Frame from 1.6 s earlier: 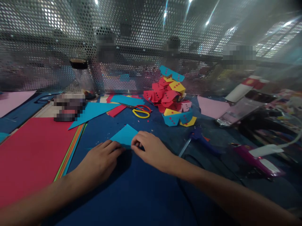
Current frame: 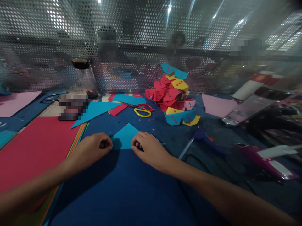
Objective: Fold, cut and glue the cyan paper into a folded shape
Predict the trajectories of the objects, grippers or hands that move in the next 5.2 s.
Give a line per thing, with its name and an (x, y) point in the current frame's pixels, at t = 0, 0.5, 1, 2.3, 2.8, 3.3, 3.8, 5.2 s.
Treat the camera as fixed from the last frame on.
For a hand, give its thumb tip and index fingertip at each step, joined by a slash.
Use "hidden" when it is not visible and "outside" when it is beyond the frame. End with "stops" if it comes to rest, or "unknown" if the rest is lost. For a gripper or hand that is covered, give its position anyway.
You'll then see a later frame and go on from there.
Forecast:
left hand: (110, 145)/(110, 149) (104, 146)/(104, 148) (97, 146)/(97, 148) (113, 152)/(116, 154) (116, 150)/(117, 150) (115, 149)/(117, 150) (116, 148)/(116, 150) (115, 144)/(111, 147)

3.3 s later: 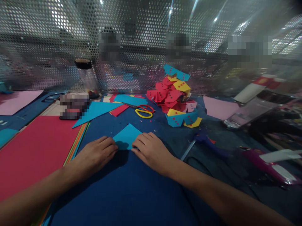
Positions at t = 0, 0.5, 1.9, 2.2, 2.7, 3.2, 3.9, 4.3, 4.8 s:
left hand: (116, 150)/(118, 151) (117, 149)/(117, 151) (116, 145)/(112, 148) (115, 145)/(114, 146) (113, 153)/(122, 149) (115, 157)/(126, 150) stops
right hand: (132, 149)/(135, 148) (132, 148)/(134, 148) (132, 145)/(138, 146) (132, 146)/(137, 146) (133, 146)/(135, 146) (132, 146)/(132, 147) (137, 146)/(136, 148) (142, 147)/(141, 148) (144, 147)/(143, 148)

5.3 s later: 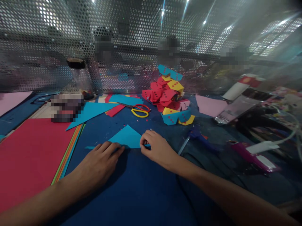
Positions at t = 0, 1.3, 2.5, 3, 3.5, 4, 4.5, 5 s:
left hand: (114, 157)/(124, 149) (114, 158)/(124, 150) (114, 157)/(124, 151) (120, 146)/(123, 150) (120, 144)/(122, 147) (118, 145)/(120, 147) (115, 145)/(115, 148) (113, 146)/(114, 148)
right hand: (144, 145)/(143, 146) (157, 144)/(156, 146) (130, 148)/(129, 149) stops

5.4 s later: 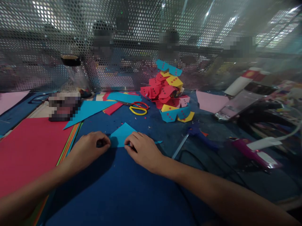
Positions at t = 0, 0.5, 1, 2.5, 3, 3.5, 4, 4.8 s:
left hand: (108, 143)/(109, 146) (105, 143)/(104, 146) (101, 144)/(100, 146) (89, 145)/(88, 147) (88, 145)/(87, 147) (86, 145)/(85, 147) (83, 144)/(82, 145) (90, 140)/(90, 139)

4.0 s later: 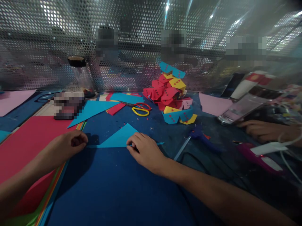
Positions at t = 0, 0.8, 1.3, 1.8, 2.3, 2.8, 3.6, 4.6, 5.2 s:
cyan paper triangle: (126, 137) (126, 137) (126, 136) (123, 133) (122, 130) (126, 137) (135, 170) (133, 155) (133, 156)
left hand: (86, 143)/(85, 144) (93, 139)/(93, 138) (102, 149)/(104, 149) (108, 153)/(112, 151) (123, 144)/(120, 155) (119, 137)/(114, 149) (132, 160)/(119, 170) (127, 152)/(122, 156) (126, 153)/(123, 156)
right hand: (129, 146)/(129, 147) (132, 144)/(132, 144) (129, 144)/(131, 146) (131, 138)/(132, 143) (124, 147)/(126, 149) (134, 130)/(137, 122) (127, 136)/(133, 140) (138, 124)/(146, 132) (136, 127)/(146, 135)

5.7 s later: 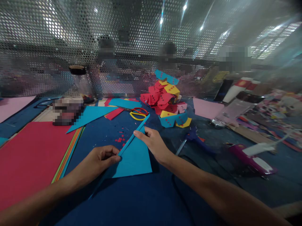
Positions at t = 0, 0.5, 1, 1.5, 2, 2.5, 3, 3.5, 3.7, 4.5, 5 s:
cyan paper triangle: (131, 159) (131, 159) (130, 154) (130, 154) (129, 155) (124, 162) (123, 163) (124, 156) (124, 156) (124, 156) (123, 159)
blue hot glue gun: (192, 137) (192, 137) (192, 137) (197, 139) (209, 139) (150, 136) (139, 151) (135, 165) (134, 166) (134, 168) (136, 163)
left hand: (125, 156)/(119, 161) (123, 155)/(119, 158) (122, 154)/(118, 156) (121, 154)/(117, 154) (122, 156)/(117, 152) (113, 161)/(112, 151) (106, 166)/(101, 173) (105, 170)/(102, 174) stops
right hand: (134, 131)/(141, 138) (134, 131)/(142, 138) (187, 135)/(188, 128) (204, 146)/(203, 137) (194, 146)/(193, 140) (144, 147)/(142, 146) (136, 160)/(145, 161) (133, 177)/(145, 174) (132, 177)/(143, 175) (132, 179)/(142, 176) (134, 175)/(143, 172)

